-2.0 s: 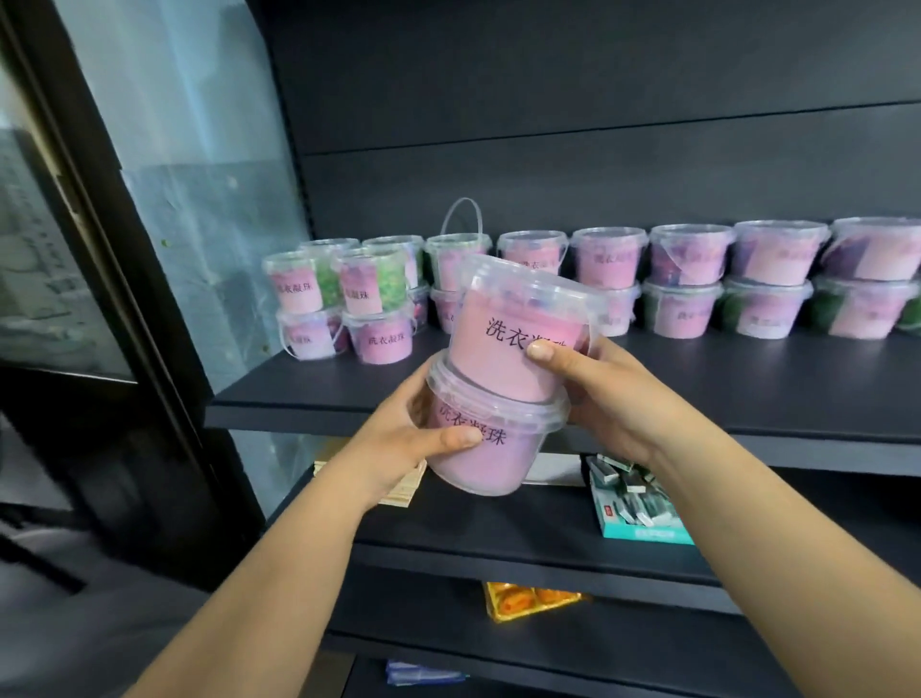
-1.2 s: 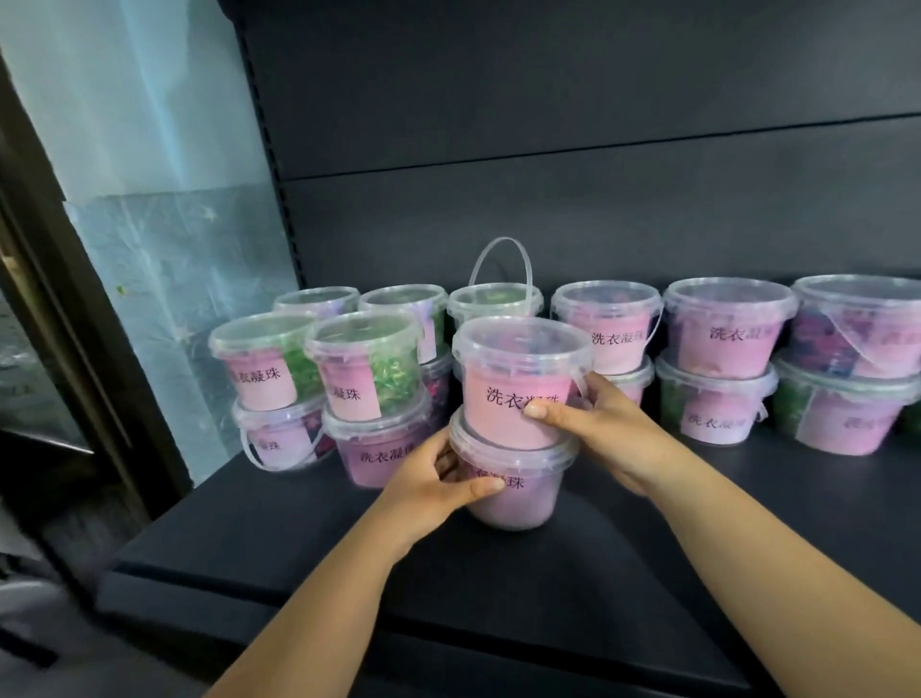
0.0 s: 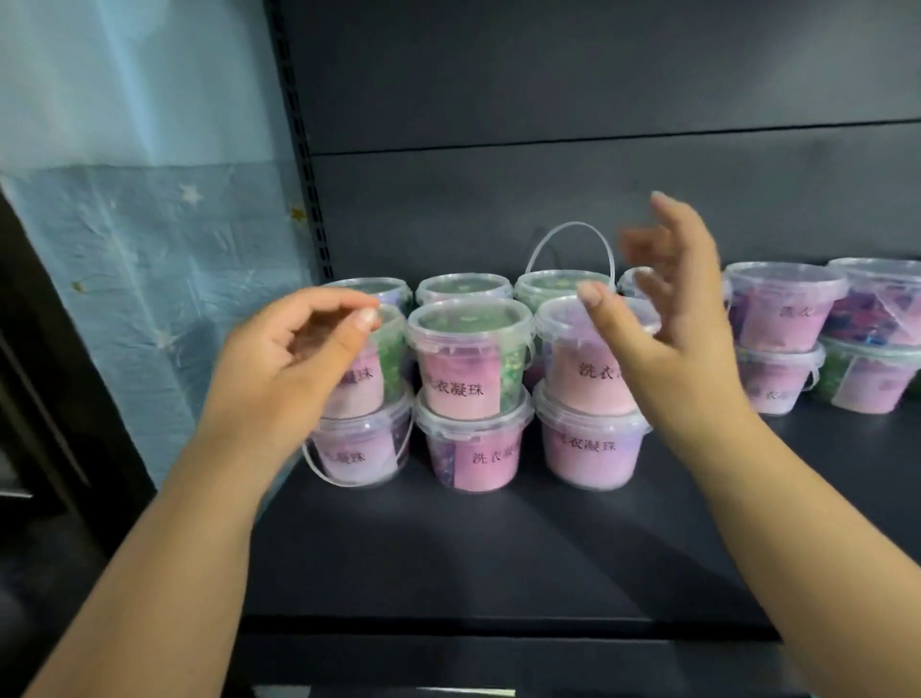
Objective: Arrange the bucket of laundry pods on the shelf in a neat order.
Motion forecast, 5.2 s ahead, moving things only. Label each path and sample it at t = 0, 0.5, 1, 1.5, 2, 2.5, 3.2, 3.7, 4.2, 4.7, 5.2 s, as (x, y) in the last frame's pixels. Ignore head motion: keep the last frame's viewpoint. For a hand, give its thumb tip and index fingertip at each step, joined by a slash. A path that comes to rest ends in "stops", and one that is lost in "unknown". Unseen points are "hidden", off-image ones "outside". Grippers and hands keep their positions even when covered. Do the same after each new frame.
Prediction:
bucket of green laundry pods: (360, 367) (354, 356) (336, 353) (306, 271) (731, 522) (743, 434) (733, 433) stops
bucket of green laundry pods: (469, 355) (466, 350) (464, 356) (506, 234) (893, 463) (881, 454) (864, 456) stops
bucket of green laundry pods: (370, 291) (370, 291) (370, 291) (370, 291) (370, 291) (370, 291) (370, 291) (364, 318) (317, 208) (827, 243) (744, 338)
bucket of green laundry pods: (463, 288) (463, 288) (463, 288) (463, 288) (463, 288) (463, 288) (463, 288) (455, 315) (447, 204) outside outside
left hand: (384, 312)/(394, 306) (373, 354)/(340, 333) (357, 361)/(344, 328) (328, 290)/(299, 240) (759, 569)/(714, 501) (769, 465)/(725, 430) (360, 293)/(352, 290) (365, 304)/(352, 276) (314, 195)/(282, 182) outside/(840, 210) (809, 356)/(758, 324)
right hand: (582, 284)/(644, 188) (443, 365)/(456, 333) (431, 354)/(460, 327) (462, 231)/(479, 152) (882, 453)/outside (879, 468)/(892, 424) (441, 286)/(444, 254) (426, 312)/(463, 271) (452, 173)/(472, 151) outside outside

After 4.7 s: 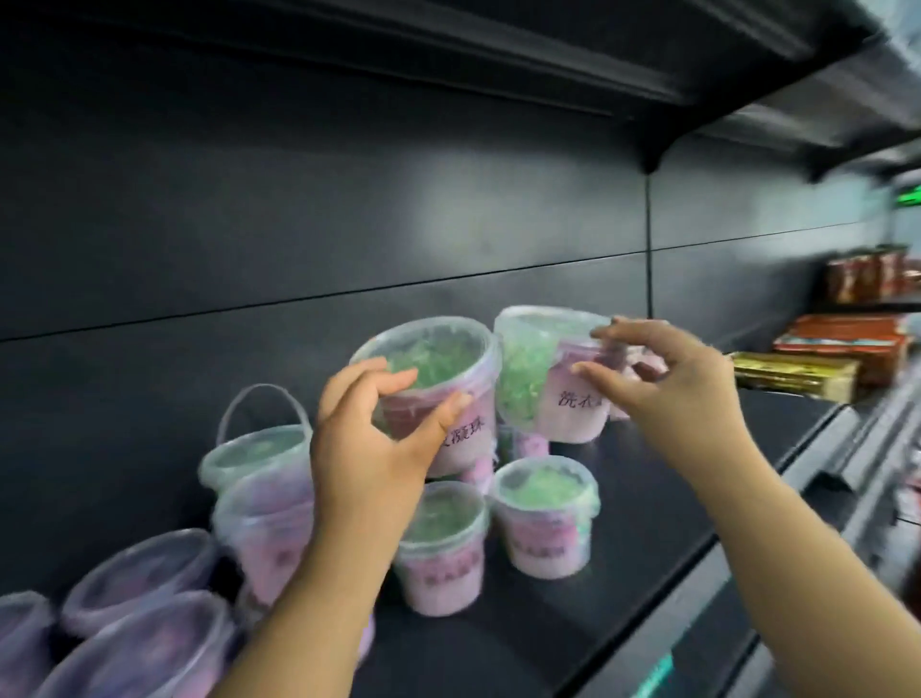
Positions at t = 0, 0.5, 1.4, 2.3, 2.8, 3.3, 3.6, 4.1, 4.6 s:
bucket of purple laundry pods: (271, 533) (271, 533) (271, 533) (310, 521) outside outside outside outside outside
bucket of green laundry pods: (436, 394) (435, 456) (448, 457) stops
bucket of green laundry pods: (557, 374) (542, 439) (540, 440) (549, 442) stops
left hand: (478, 394)/(425, 378) (474, 464)/(437, 447) (401, 456)/(377, 409) outside outside outside outside unknown
right hand: (571, 364)/(588, 328) (552, 439)/(561, 410) (492, 472)/(485, 420) (265, 548)/(270, 476) outside outside outside outside outside

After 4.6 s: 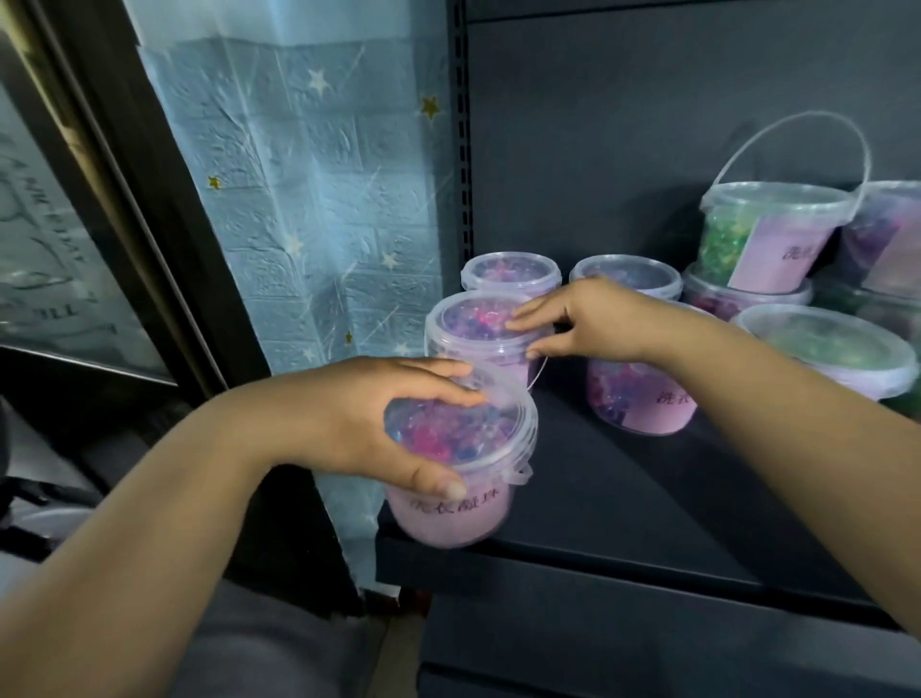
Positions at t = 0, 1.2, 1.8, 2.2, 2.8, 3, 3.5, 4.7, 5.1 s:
bucket of purple laundry pods: (455, 458) (446, 439) stops
bucket of green laundry pods: (823, 360) (851, 422) outside outside outside stops
bucket of green laundry pods with handle: (770, 237) (770, 237) (791, 234) (789, 232) (630, 197) (579, 204) (776, 229) (754, 312) (754, 312)
bucket of purple laundry pods: (734, 295) (734, 295) (734, 295) (734, 295) (734, 295) (746, 312) (844, 401) (692, 495) (647, 467)
bucket of purple laundry pods: (643, 389) (637, 372) (638, 352) stops
left hand: (463, 516)/(518, 398) (676, 384)/(682, 341) (765, 244)/(751, 198) (812, 241)/(799, 183) (648, 197)/(653, 132) (595, 200)/(598, 140) (811, 229)/(811, 180) (747, 388)/(677, 386) (632, 454)/(590, 340)
right hand: (520, 350)/(498, 318) (839, 433)/(842, 367) outside outside (715, 296)/(774, 246) (719, 302)/(740, 285) (797, 453)/(864, 413) (773, 557)/(733, 463) (676, 514)/(674, 449)

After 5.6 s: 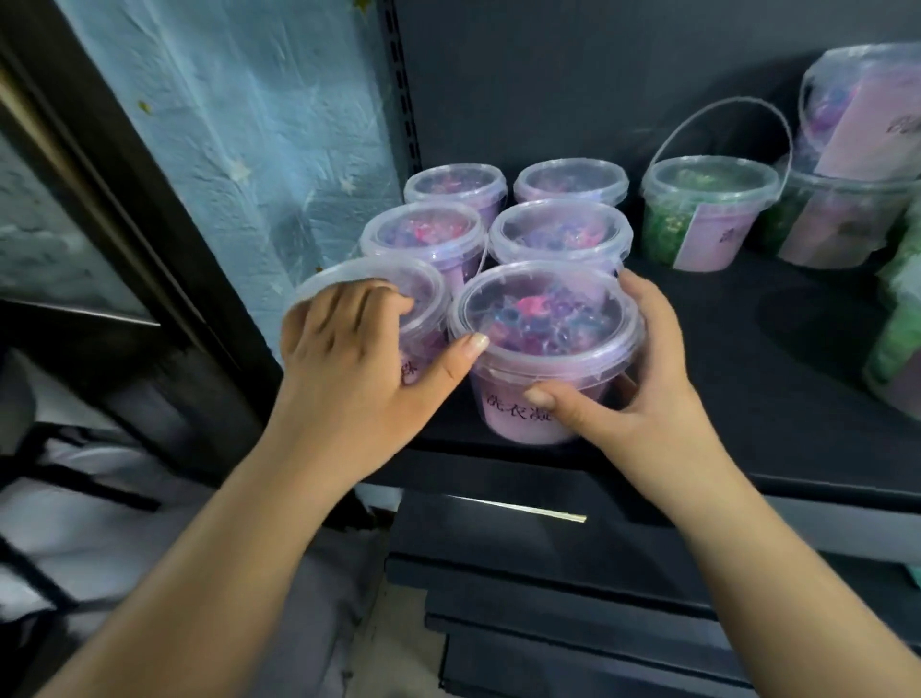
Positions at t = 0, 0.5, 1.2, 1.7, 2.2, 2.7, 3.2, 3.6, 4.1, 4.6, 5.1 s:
bucket of green laundry pods: (899, 338) (899, 338) outside (848, 300) (873, 300) outside outside stops
bucket of green laundry pods with handle: (705, 213) (705, 213) (705, 213) (705, 213) (705, 213) (705, 213) (721, 211) (782, 284) outside stops
bucket of purple laundry pods: (863, 115) (863, 115) (863, 115) (863, 115) (863, 115) (863, 115) (863, 115) (893, 109) outside (784, 170) (741, 204)
left hand: (483, 329)/(403, 324) (515, 330)/(488, 304) outside outside outside outside (794, 184)/(746, 149) (861, 281)/(819, 229) outside (753, 182)/(747, 128) (713, 241)/(698, 193)
right hand: (533, 408)/(591, 274) (667, 375)/(777, 270) outside outside outside outside outside outside outside (825, 125)/(806, 74) (811, 244)/(798, 185)

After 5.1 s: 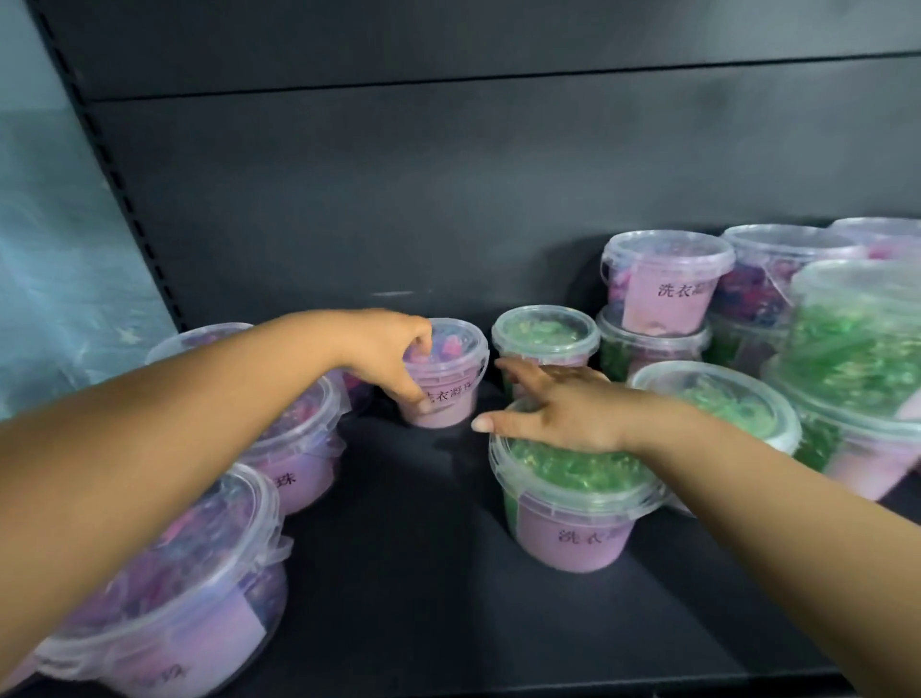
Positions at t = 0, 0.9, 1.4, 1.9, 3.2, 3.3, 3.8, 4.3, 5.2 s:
bucket of purple laundry pods: (442, 371) (449, 349) stops
bucket of purple laundry pods: (665, 281) (665, 281) (675, 282) (663, 295) (430, 452) (438, 448) (422, 441) (408, 475) (462, 425)
bucket of purple laundry pods: (777, 271) (777, 271) (777, 271) (776, 272) (616, 567) (586, 606) (533, 568) (464, 625) (509, 609)
left hand: (431, 402)/(426, 354) (622, 279)/(609, 251) (716, 277)/(696, 237) (662, 293)/(651, 246) (442, 441)/(478, 397) (435, 449)/(467, 410) (414, 453)/(437, 407) outside/(475, 509) (590, 610)/(476, 484)
right hand: (467, 421)/(483, 354) (587, 402)/(611, 389) (803, 278)/(809, 233) (772, 257)/(759, 235) (596, 580)/(589, 441) (577, 584)/(551, 493) (515, 628)/(489, 570) outside/(457, 450) (480, 398)/(502, 408)

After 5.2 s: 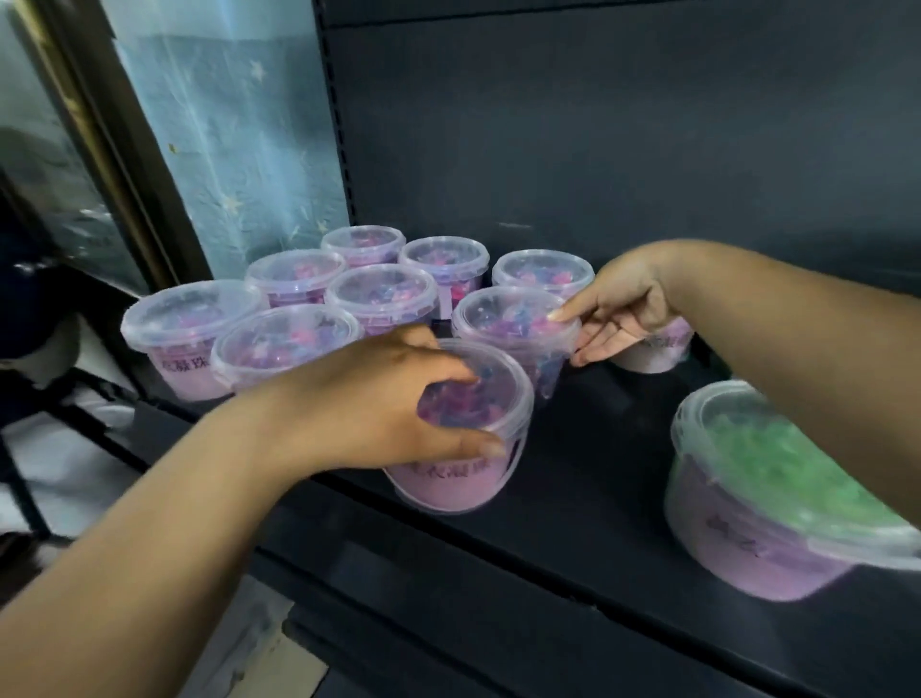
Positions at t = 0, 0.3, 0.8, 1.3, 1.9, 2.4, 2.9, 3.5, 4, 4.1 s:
bucket of green laundry pods with handle: (777, 496) (777, 496) (777, 496) (777, 496) (802, 489) (779, 478) (776, 476) (839, 226) (900, 231) outside
bucket of green laundry pods: (655, 347) (655, 347) (655, 347) (654, 321) (670, 320) (694, 329) outside outside hidden hidden
bucket of purple laundry pods: (515, 334) (531, 349) (537, 350) (553, 341) (553, 341) (553, 341) (553, 341) (553, 341) hidden hidden
bucket of purple laundry pods: (460, 427) (477, 433) (460, 427) (489, 423) (489, 423) (489, 423) (489, 423) (489, 423) hidden hidden
left hand: (527, 463)/(500, 373) (488, 447)/(485, 377) (463, 430)/(461, 382) (584, 371)/(574, 349) (787, 503)/(790, 433) (778, 505)/(775, 429) (816, 564)/(854, 415) (918, 216)/(861, 156) outside outside
right hand: (552, 328)/(571, 345) (551, 325)/(567, 337) (564, 313)/(569, 329) (631, 269)/(636, 282) (704, 335)/(683, 300) (751, 349)/(729, 320) outside outside unknown

